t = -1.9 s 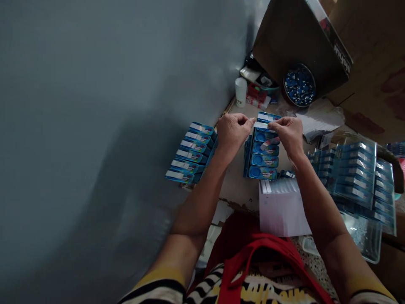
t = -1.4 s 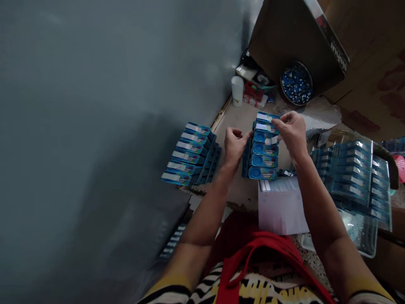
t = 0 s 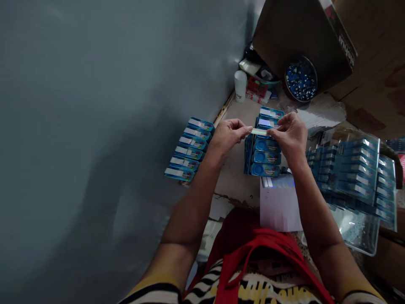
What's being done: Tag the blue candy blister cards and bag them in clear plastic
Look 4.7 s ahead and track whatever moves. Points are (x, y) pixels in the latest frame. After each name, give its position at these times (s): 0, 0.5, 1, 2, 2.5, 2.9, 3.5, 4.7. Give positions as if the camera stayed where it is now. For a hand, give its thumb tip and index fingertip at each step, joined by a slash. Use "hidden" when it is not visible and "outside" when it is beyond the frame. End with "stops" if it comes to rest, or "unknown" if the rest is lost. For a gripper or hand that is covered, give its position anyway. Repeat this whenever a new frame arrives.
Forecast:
white sticker sheet: (280, 203) (280, 203) (289, 205) (289, 205) (285, 206) (282, 203) (283, 209) (283, 209)
holographic sticker strip: hidden hidden hidden hidden hidden hidden (287, 190) (261, 144)
left hand: (254, 127)/(247, 135) (255, 135)/(245, 141) (266, 184)/(264, 183) (274, 185)/(275, 187) (272, 186)/(273, 192) (270, 187)/(271, 192) (258, 193)/(259, 195) (258, 136)/(252, 142)

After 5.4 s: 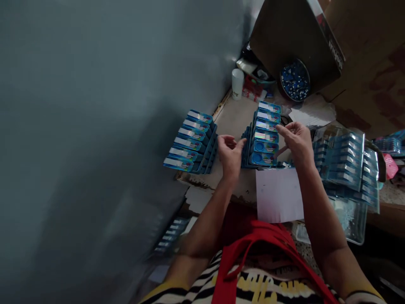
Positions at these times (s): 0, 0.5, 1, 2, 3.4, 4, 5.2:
white sticker sheet: (279, 195) (279, 195) (279, 195) (280, 192) (290, 193) (279, 193) (279, 193)
holographic sticker strip: (281, 151) (260, 145) (257, 146) (262, 148) stops
holographic sticker strip: hidden hidden hidden hidden (284, 195) (275, 177) (262, 160)
holographic sticker strip: hidden hidden hidden hidden hidden (292, 200) (277, 173)
left hand: (248, 136)/(237, 140) (258, 141)/(250, 150) (258, 142)/(246, 148) (253, 174)/(255, 177) unknown
right hand: (272, 124)/(284, 130) (266, 134)/(279, 131) (265, 144)/(274, 140) (277, 181)/(275, 167) (287, 195)/(290, 200) (282, 181)/(285, 182) (267, 157)/(282, 152)

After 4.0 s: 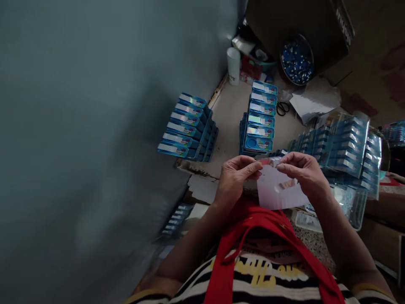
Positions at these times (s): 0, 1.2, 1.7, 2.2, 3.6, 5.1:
blue candy blister card: (262, 116) (262, 116) (246, 113) hidden (227, 161) (227, 161)
holographic sticker strip: (270, 161) (258, 145) (237, 141) hidden hidden hidden
holographic sticker strip: (286, 184) (272, 158) (267, 161) (264, 174) (254, 96) hidden
left hand: (264, 160)/(256, 164) (247, 139)/(236, 140) (237, 122)/(240, 119) unknown
right hand: (276, 164)/(281, 167) (262, 141)/(280, 137) (254, 129)/(253, 128) (262, 159)/(259, 155) (260, 92)/(271, 91) unknown

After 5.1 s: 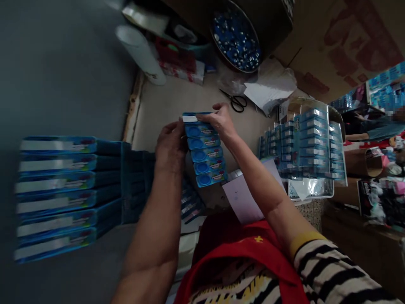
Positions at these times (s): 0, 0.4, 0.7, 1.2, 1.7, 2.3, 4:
white sticker sheet: (248, 196) (254, 194) (257, 191) (250, 195) (251, 197) (256, 194) hidden
left hand: (182, 117)/(179, 121) (191, 185)/(188, 188) (235, 185)/(230, 180) (231, 193)/(227, 195) (234, 191)/(232, 188) (237, 189)/(233, 187) unknown

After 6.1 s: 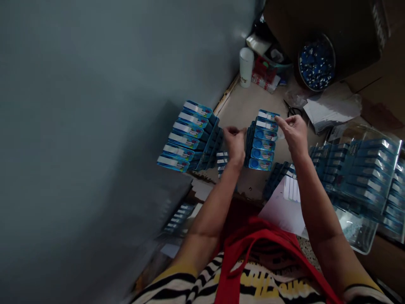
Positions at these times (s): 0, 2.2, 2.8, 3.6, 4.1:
white sticker sheet: (286, 205) (286, 207) (287, 201) (280, 199) (280, 200)
left hand: (248, 125)/(240, 127) (305, 179)/(299, 182) (297, 178)/(290, 182) (287, 185)/(288, 186) (285, 186)/(287, 185)
right hand: (273, 115)/(284, 123) (279, 184)/(274, 176) (302, 191)/(301, 180) (297, 197)/(290, 187) (296, 196)/(289, 190)

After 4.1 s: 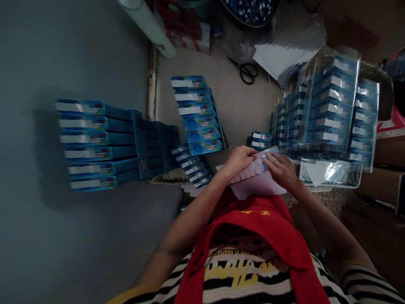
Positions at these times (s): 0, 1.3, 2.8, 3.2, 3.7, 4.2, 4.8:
holographic sticker strip: hidden (216, 139) (193, 121) stops
holographic sticker strip: hidden (233, 154) (203, 128) (185, 140) (188, 136) (199, 134) (199, 134)
left hand: (255, 157)/(260, 155) (196, 137)/(207, 145) (169, 134)/(175, 134) (170, 141)/(179, 148) (178, 133)/(175, 141) (188, 133)/(192, 138) (263, 155)/(267, 148)
right hand: (270, 164)/(263, 160) (219, 137)/(231, 139) (168, 98)/(208, 108) (154, 124)/(197, 116) (200, 129)/(211, 119) (206, 130)/(210, 117) (263, 164)/(261, 158)

